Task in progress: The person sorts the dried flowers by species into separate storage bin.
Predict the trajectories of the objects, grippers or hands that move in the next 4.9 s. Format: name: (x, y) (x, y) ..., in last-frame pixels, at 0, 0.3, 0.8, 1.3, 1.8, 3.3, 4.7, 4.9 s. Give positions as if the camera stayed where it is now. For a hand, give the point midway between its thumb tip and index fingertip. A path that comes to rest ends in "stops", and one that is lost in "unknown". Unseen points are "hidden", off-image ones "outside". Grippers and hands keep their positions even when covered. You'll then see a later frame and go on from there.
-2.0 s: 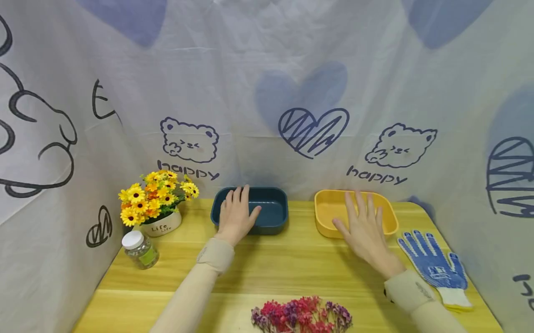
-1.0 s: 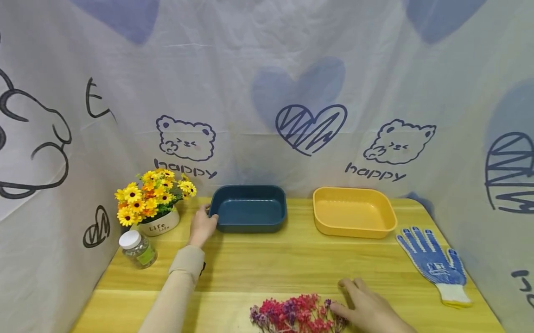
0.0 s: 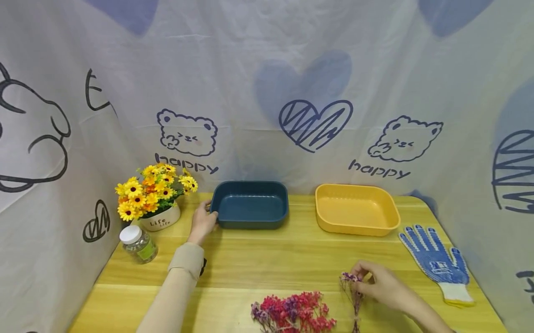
purple dried flower sprig: (351, 289) (342, 262) (299, 210) (270, 191) (253, 187) (236, 200) stops
right hand: (345, 276) (336, 252) (299, 204) (273, 187) (255, 184) (243, 186) (283, 303) (284, 305)

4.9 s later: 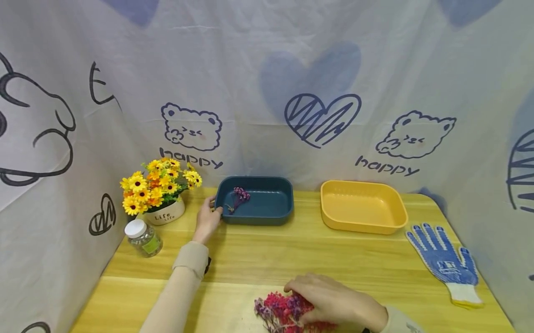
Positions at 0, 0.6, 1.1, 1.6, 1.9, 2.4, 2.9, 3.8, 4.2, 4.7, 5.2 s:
purple dried flower sprig: (295, 308) (295, 311) (293, 312) (294, 310) (295, 295) (288, 248) (285, 211) (274, 196) (267, 203) (261, 203) (259, 205)
right hand: (288, 302) (291, 310) (286, 308) (289, 303) (289, 285) (284, 241) (282, 204) (270, 191) (261, 199) (256, 195) (257, 189)

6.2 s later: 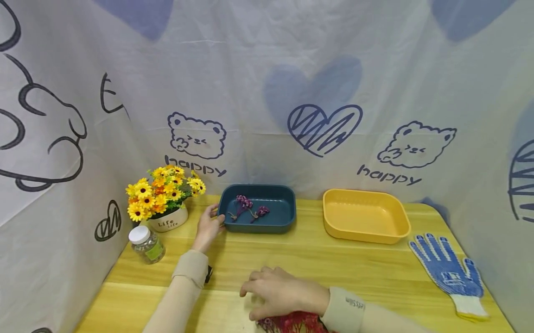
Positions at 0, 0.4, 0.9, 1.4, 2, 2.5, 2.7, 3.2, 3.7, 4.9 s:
purple dried flower sprig: (264, 324) (264, 324) (260, 323) (267, 314) (268, 305) (273, 299) (274, 300) (277, 302) (282, 293) (287, 197)
right hand: (245, 301) (251, 316) (254, 317) (259, 300) (263, 272) (268, 264) (269, 266) (271, 271) (276, 255) (286, 183)

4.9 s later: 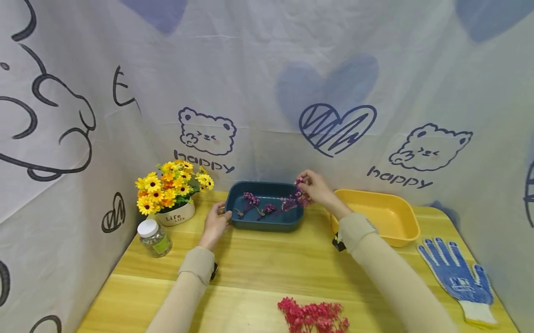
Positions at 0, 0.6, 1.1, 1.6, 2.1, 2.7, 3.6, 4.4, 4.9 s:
purple dried flower sprig: (296, 196) (290, 201) (283, 207) stops
left hand: (228, 204) (229, 204) (228, 204) (228, 205) (226, 198) (276, 231) (304, 312) (291, 302) (290, 305)
right hand: (294, 182) (287, 185) (283, 196) (282, 195) (319, 177) (396, 196) (405, 222) stops

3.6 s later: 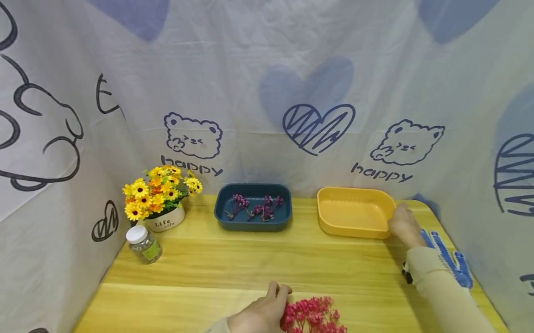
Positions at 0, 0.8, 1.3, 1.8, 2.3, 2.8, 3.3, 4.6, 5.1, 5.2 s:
red dried flower sprig: (288, 314) (284, 306) (283, 307) (285, 288) (288, 251) (302, 219) (316, 200) (327, 197) (327, 201) (329, 206)
left hand: (294, 307) (281, 299) (281, 302) (284, 279) (289, 245) (303, 217) (314, 199) (324, 196) stops

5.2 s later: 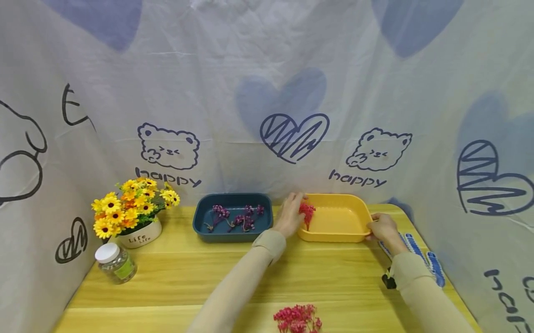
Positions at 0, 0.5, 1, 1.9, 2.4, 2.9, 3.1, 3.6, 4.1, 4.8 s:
bunch of red dried flowers: (298, 319) (298, 319) (298, 319) (298, 319) (298, 319) (299, 324) (297, 323) (295, 304) (294, 301) (294, 288)
left hand: (302, 204) (299, 202) (292, 214) (290, 285) (288, 314) (288, 312) (286, 309) (282, 288) (278, 295) (277, 277)

